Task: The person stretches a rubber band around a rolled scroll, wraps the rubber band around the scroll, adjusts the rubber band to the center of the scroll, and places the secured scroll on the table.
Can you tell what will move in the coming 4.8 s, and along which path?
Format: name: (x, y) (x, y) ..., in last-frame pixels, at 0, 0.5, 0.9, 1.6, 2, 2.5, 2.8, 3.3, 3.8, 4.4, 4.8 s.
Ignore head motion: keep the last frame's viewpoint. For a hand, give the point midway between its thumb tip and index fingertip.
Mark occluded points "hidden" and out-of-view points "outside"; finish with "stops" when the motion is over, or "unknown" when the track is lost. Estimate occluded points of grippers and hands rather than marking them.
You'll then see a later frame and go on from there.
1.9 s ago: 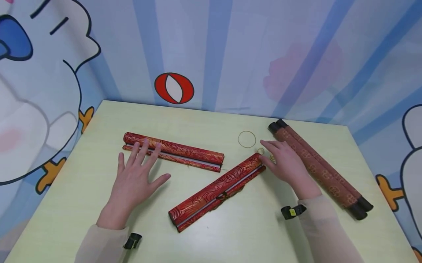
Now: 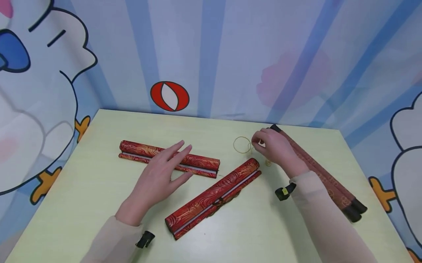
thin yellow rubber band: (249, 148) (230, 150) (222, 150) (221, 147) (221, 146) (220, 149) (221, 149) (218, 147) (222, 150) (225, 150) (233, 145)
left hand: (192, 159) (210, 148) (218, 147) (216, 148) (213, 146) (215, 151) (217, 151) (216, 136) (222, 138) (225, 139) (222, 132)
right hand: (249, 144) (231, 143) (224, 144) (226, 141) (229, 140) (228, 141) (229, 141) (221, 151) (215, 150) (218, 146) (223, 143)

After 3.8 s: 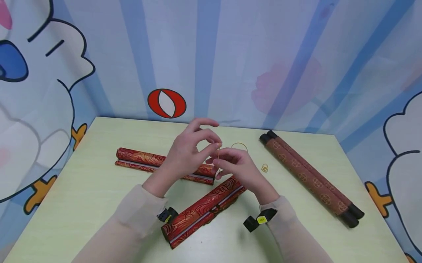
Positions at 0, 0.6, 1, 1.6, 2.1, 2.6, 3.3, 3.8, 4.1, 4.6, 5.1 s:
thin yellow rubber band: (218, 156) (221, 155) (229, 150) (236, 148) (237, 150) (236, 153) (235, 156) (234, 157) stops
left hand: (218, 143) (222, 144) (218, 138) (201, 136) (189, 145) (179, 155) (175, 164) stops
right hand: (212, 156) (214, 152) (220, 148) (226, 147) (227, 150) (228, 152) (226, 156) (226, 156) (226, 157) stops

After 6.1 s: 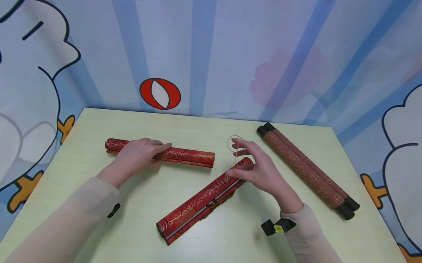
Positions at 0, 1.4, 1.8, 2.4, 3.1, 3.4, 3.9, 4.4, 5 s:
red and gold patterned scroll: (160, 153) (174, 137) (177, 135) (178, 136) (176, 137) (175, 136) (178, 135) (183, 136) (186, 137)
thin yellow rubber band: (237, 156) (240, 143) (243, 142) (243, 142) (220, 145) (220, 143) (225, 139) (229, 133) (228, 135)
left hand: (169, 152) (184, 137) (187, 136) (187, 138) (186, 138) (186, 138) (190, 137) (196, 136) (198, 136)
right hand: (228, 154) (230, 141) (233, 141) (234, 142) (235, 140) (238, 136) (224, 148) (225, 141) (227, 142)

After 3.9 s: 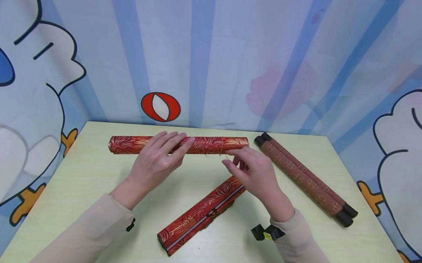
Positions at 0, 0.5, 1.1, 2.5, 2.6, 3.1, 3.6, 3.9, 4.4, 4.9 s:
red and gold patterned scroll: (179, 145) (183, 145) (186, 146) (187, 138) (187, 138) (182, 141) (183, 148) stops
left hand: (190, 146) (195, 145) (197, 145) (197, 138) (197, 138) (194, 137) (197, 143) (198, 144) (196, 146) (194, 148)
right hand: (223, 156) (224, 149) (225, 150) (213, 155) (210, 157) (219, 155) (223, 158) (226, 156) (228, 149) (230, 143)

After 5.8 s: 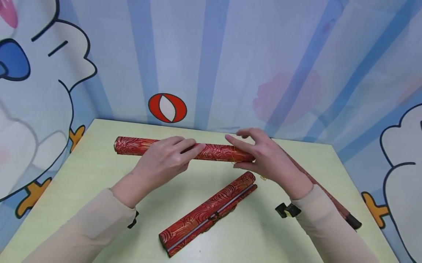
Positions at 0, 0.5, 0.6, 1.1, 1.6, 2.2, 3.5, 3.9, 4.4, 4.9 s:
red and gold patterned scroll: (186, 150) (185, 147) (185, 147) (183, 148) (186, 150) (191, 150) (211, 148) stops
left hand: (197, 149) (197, 147) (198, 147) (197, 148) (201, 150) (202, 151) (189, 145) stops
right hand: (228, 151) (231, 152) (234, 152) (236, 151) (232, 151) (232, 151) (244, 151) (244, 150) (247, 152) (239, 151)

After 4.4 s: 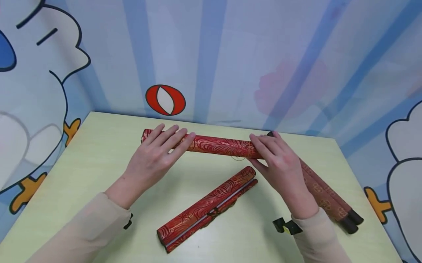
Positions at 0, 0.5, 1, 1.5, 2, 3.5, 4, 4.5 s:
right hand: (247, 147) (240, 146) (239, 146) (240, 145) (235, 142) (231, 141) (238, 142) (229, 141)

